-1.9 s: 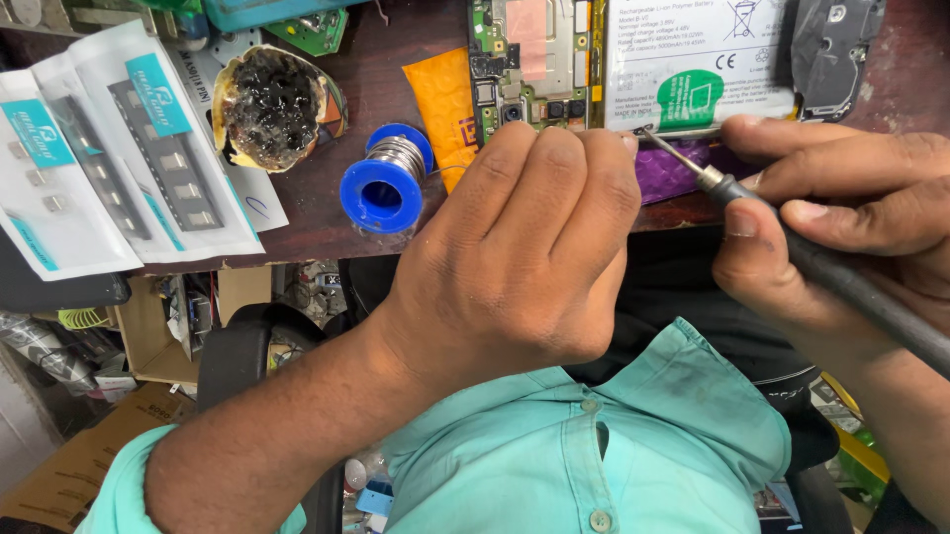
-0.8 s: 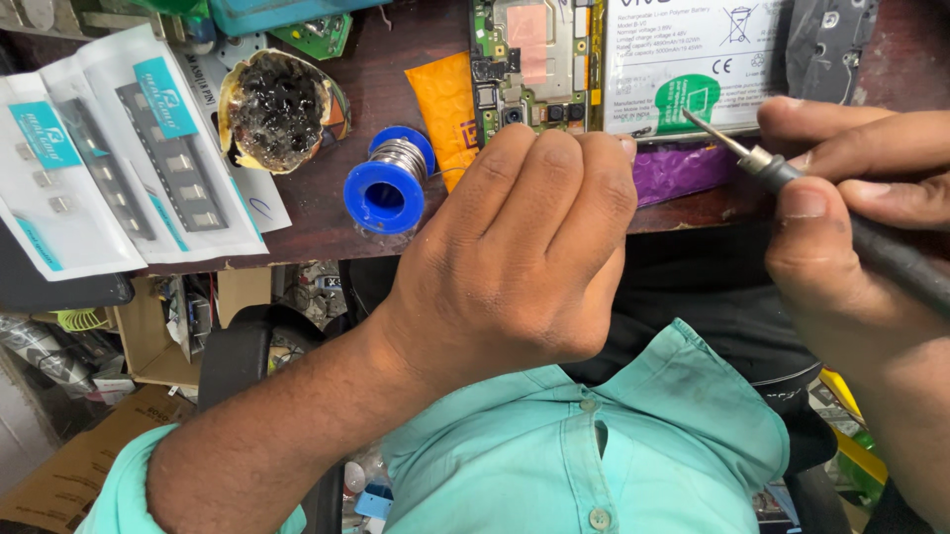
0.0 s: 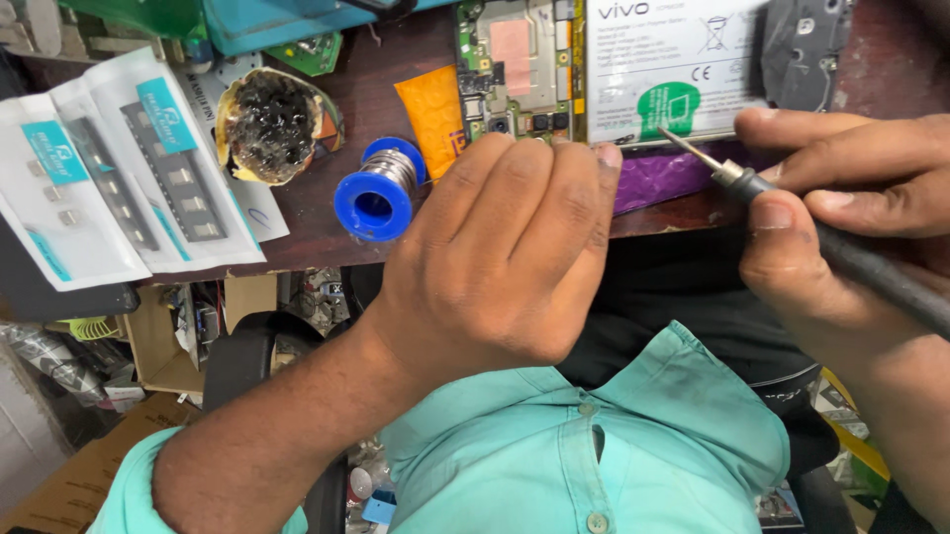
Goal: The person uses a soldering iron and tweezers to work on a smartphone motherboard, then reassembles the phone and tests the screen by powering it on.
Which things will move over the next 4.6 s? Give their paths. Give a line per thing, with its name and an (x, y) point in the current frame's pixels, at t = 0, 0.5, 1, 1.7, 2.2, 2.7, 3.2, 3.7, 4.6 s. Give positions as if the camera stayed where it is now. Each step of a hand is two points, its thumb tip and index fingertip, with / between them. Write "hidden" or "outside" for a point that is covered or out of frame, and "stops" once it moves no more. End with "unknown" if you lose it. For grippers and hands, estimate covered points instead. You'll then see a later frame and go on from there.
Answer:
soldering iron: (839, 249) (927, 288) (948, 260) outside (945, 281) (933, 267) outside hidden hidden
opened Vivo smartphone: (646, 71) (767, 87) (729, 37) (720, 52) (722, 59) (718, 57) (703, 74) (659, 80) (707, 69)
left hand: (571, 161)/(569, 146) (648, 194)/(678, 147) (620, 157)/(650, 100) (623, 179)/(643, 123) (625, 169)/(648, 122) (622, 166)/(633, 128) (622, 184)/(623, 141) (576, 201)/(620, 145) (649, 271)/(653, 283)
right hand: (754, 197)/(849, 181) (796, 225)/(893, 221) (792, 185)/(878, 188) (811, 169)/(893, 168) (776, 191)/(864, 205) (791, 183)/(876, 191) outside unknown

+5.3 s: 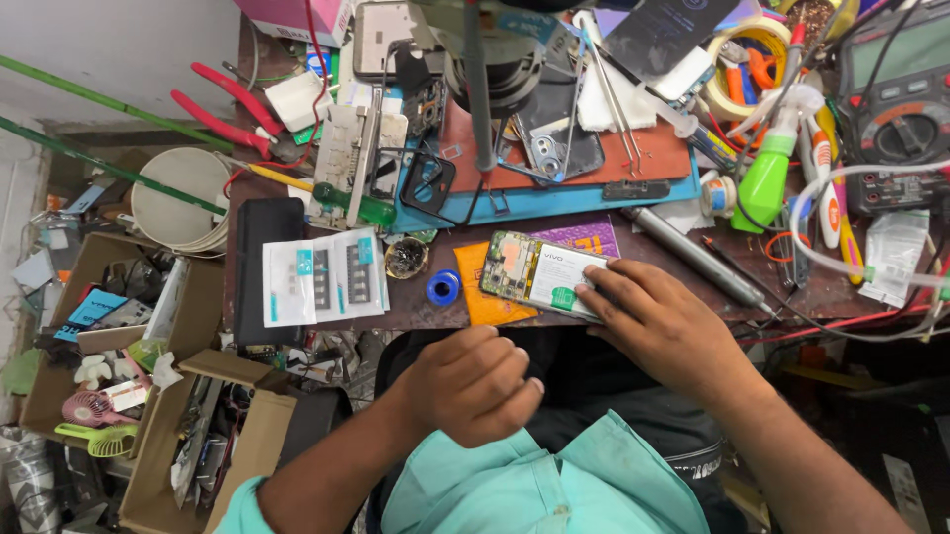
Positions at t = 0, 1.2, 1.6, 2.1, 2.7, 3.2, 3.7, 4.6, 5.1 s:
opened Vivo smartphone: (552, 277) (578, 270) (577, 275) (576, 280) (572, 294) (559, 302) (547, 301) (555, 301) (562, 295)
metal tweezers: (617, 107) (617, 107) (617, 107) (617, 107) (617, 107) (617, 107) (617, 107) (617, 107) (600, 147)
left hand: (535, 378)/(534, 380) (552, 289)/(557, 252) (551, 272)/(544, 269) (553, 289)/(543, 275) (529, 312)/(536, 292) (525, 318)/(530, 300) (517, 325)/(527, 301) (533, 321)/(532, 299) (536, 307)/(538, 295)
right hand: (600, 333)/(584, 287) (631, 284)/(619, 261) (630, 286)/(620, 262) (630, 291)/(618, 266) (624, 305)/(611, 280) (607, 314)/(597, 282) (573, 311)/(557, 296) (569, 321)/(573, 292) (605, 158)/(622, 151)

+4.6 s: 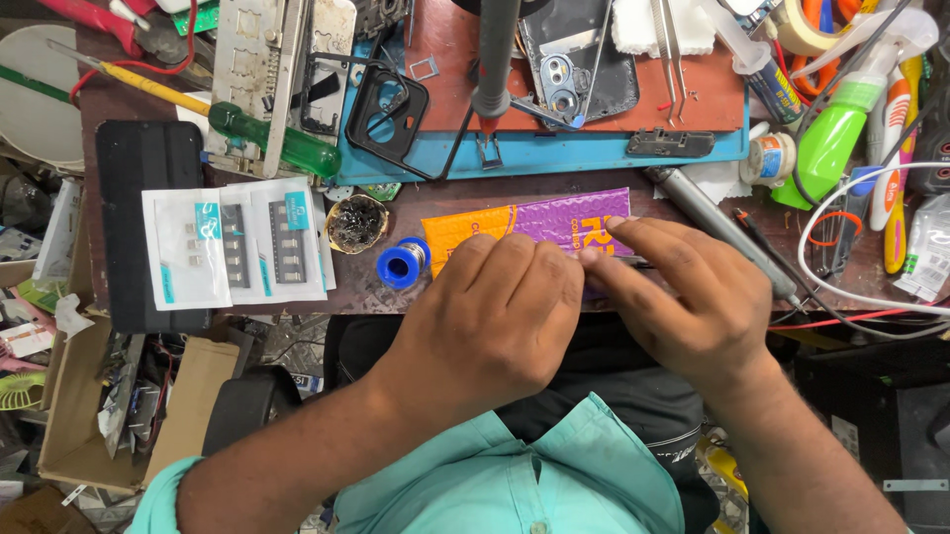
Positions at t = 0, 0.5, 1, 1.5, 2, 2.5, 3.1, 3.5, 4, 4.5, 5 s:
metal tweezers: (669, 56) (674, 26) (803, 211) (737, 230) (708, 230) (695, 233) (688, 237) (685, 238) (686, 243) (671, 246) (670, 250)
left hand: (553, 287)/(557, 257) (559, 268)/(564, 251) (557, 283)/(572, 253) (573, 268)/(568, 256) (570, 265)/(564, 257) (565, 264)/(561, 261) (558, 269)/(558, 263) stops
right hand: (596, 284)/(611, 248) (665, 51)/(688, 43) (721, 224)/(764, 204) (676, 244)/(717, 221) (655, 240)/(691, 225) (655, 240)/(688, 228) (649, 245)/(686, 230) (645, 248)/(684, 231) (647, 252)/(691, 228) (645, 246)/(675, 235) (641, 248)/(677, 232)

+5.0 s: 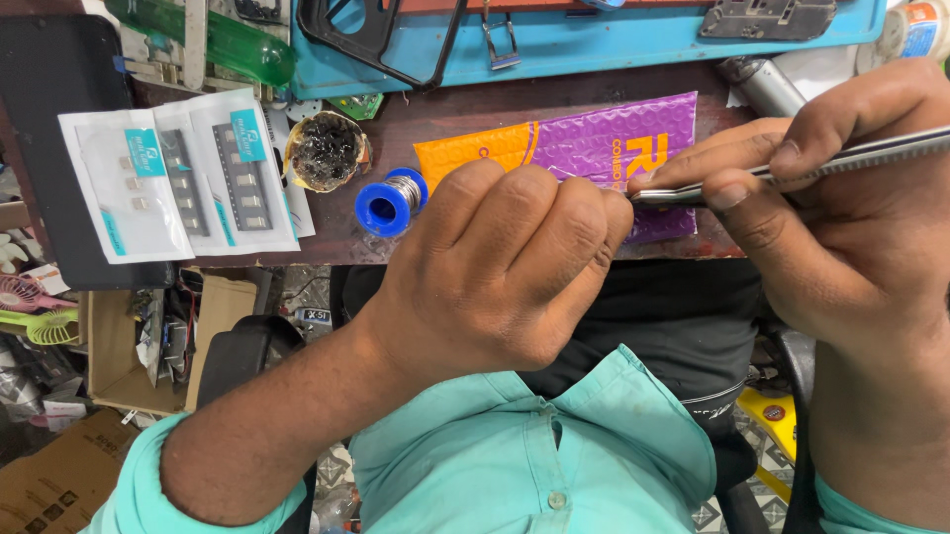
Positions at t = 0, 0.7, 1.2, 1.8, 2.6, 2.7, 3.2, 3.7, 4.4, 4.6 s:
opened Vivo smartphone: (638, 202) (637, 203) (633, 205) (600, 203) (603, 200) stops
left hand: (592, 205)/(591, 201) (589, 206)/(578, 209) (586, 217)/(592, 206) (574, 226)/(542, 185) (592, 207)/(550, 190) (583, 214)/(544, 194) (584, 214)/(556, 192) (583, 205)/(566, 185) (593, 204)/(560, 200) (598, 201)/(562, 198)
right hand: (725, 168)/(791, 141) (718, 174)/(746, 151) (717, 184)/(774, 156) (721, 180)/(758, 156) (722, 180)/(759, 158) (728, 179)/(777, 153) (729, 181)/(784, 151) (721, 185)/(735, 180) (720, 188)/(697, 180) (722, 192)/(697, 182)

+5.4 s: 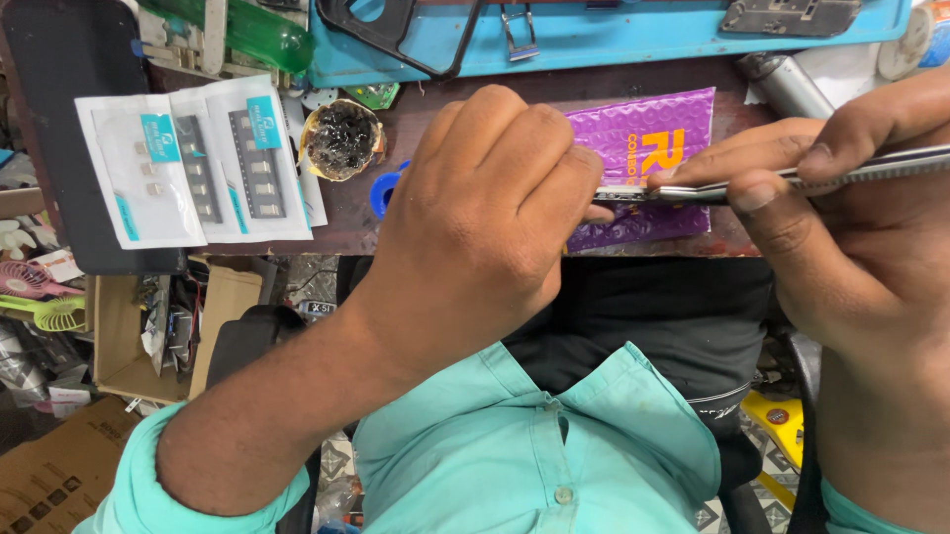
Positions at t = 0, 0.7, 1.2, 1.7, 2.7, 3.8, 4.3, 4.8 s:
metal tweezers: (805, 177) (793, 186) (797, 181) (794, 182) (791, 182) (783, 184) (791, 180) (781, 187)
left hand: (600, 194)/(576, 187) (589, 193)/(576, 188) (588, 190)/(576, 184) (586, 194)/(575, 187) (572, 188)/(564, 196) (563, 187)/(563, 200) (564, 187)/(558, 202) (567, 198)/(558, 202)
right hand: (739, 177)/(711, 175) (743, 179)/(738, 175) (756, 168)/(777, 157) (758, 169)/(740, 168) (749, 171)/(721, 171) (738, 168)/(727, 167) (764, 163)/(775, 158) (758, 166)/(770, 151)

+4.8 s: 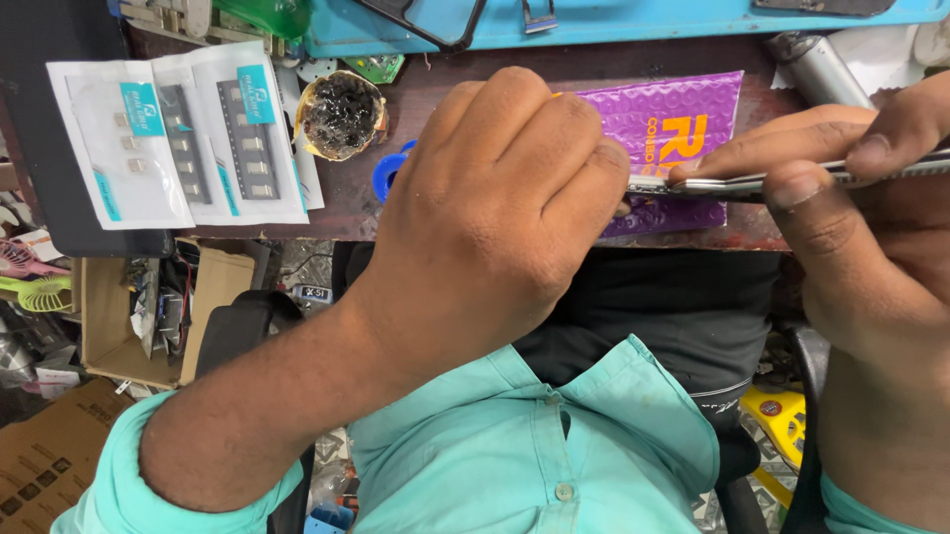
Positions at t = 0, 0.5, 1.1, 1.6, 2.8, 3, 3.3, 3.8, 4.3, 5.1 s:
opened Vivo smartphone: (641, 185) (642, 180) (642, 180) (643, 183) (637, 189) (638, 188) (637, 186) (635, 183) (636, 182) (645, 227)
metal tweezers: (819, 175) (816, 171) (812, 170) (809, 174) (799, 180) (800, 179) (798, 177) (797, 176) (810, 173) (868, 162)
left hand: (585, 182)/(577, 186) (591, 191)/(587, 175) (583, 178)/(582, 169) (579, 177)/(572, 186) (584, 186)/(587, 170) (591, 183)/(581, 179) (578, 181)/(575, 178) (574, 186)/(578, 172) (584, 167)/(579, 170) (553, 279)/(558, 267)
right hand: (796, 152)/(808, 135) (807, 154)/(833, 146) (806, 163)/(831, 151) (799, 155)/(820, 144) (785, 162)/(811, 150) (780, 161)/(787, 157) (770, 166)/(762, 163) (770, 161)/(810, 160) (766, 157)/(750, 166) (815, 176)/(791, 136)

